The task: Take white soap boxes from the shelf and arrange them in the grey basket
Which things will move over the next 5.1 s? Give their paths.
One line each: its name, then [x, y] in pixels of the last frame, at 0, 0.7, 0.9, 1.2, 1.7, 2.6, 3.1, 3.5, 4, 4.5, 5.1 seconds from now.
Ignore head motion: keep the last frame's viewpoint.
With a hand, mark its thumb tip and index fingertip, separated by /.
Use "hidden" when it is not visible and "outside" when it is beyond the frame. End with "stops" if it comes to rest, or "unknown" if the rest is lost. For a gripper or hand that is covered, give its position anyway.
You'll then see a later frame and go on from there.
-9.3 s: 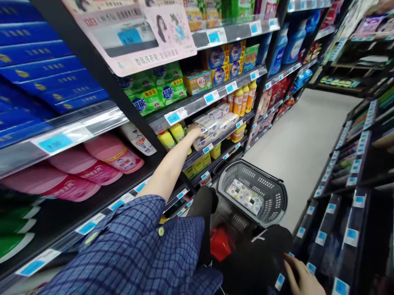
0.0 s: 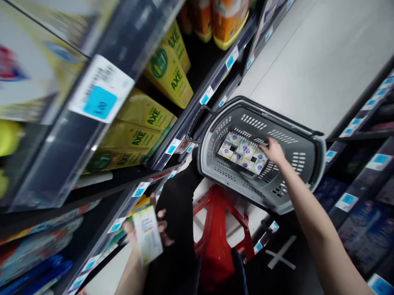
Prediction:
white soap box with green trim: [147, 234] hidden hidden hidden hidden hidden outside [251, 180] [232, 155] [235, 156] [230, 156]

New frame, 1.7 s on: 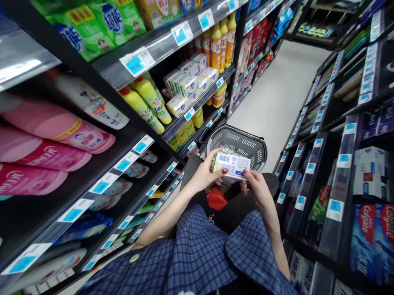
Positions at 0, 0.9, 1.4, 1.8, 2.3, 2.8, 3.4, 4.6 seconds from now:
white soap box with green trim: [232, 166] [231, 171] [219, 172] [233, 159] [224, 159] [226, 161] [223, 161] [225, 159]
left hand: [228, 170]/[223, 150] [222, 174]/[234, 164] [222, 167]/[224, 158] [196, 168]/[188, 163] [193, 173]/[184, 167] [194, 171]/[184, 165] [192, 176]/[183, 167] [194, 172]/[184, 165]
right hand: [243, 169]/[240, 179] [231, 179]/[238, 157] [221, 169]/[224, 161] [232, 155]/[235, 154] [221, 160]/[222, 155] [223, 161]/[224, 156] [221, 156]/[221, 156] [223, 153]/[227, 151]

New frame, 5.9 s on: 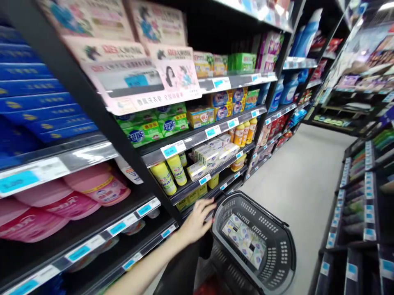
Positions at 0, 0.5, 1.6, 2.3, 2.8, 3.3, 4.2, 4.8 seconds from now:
pair of white soap boxes: hidden hidden [210, 159] [209, 158] [213, 157] [212, 270] [191, 262] [182, 259]
white and green soap box: hidden hidden hidden hidden [218, 160] [226, 278] [259, 291] [268, 275]
left hand: [211, 217]/[216, 206] [218, 164]/[212, 151] [216, 164]/[204, 146] [214, 163]/[206, 147] [215, 162]/[213, 152] [213, 277]/[220, 259] unknown

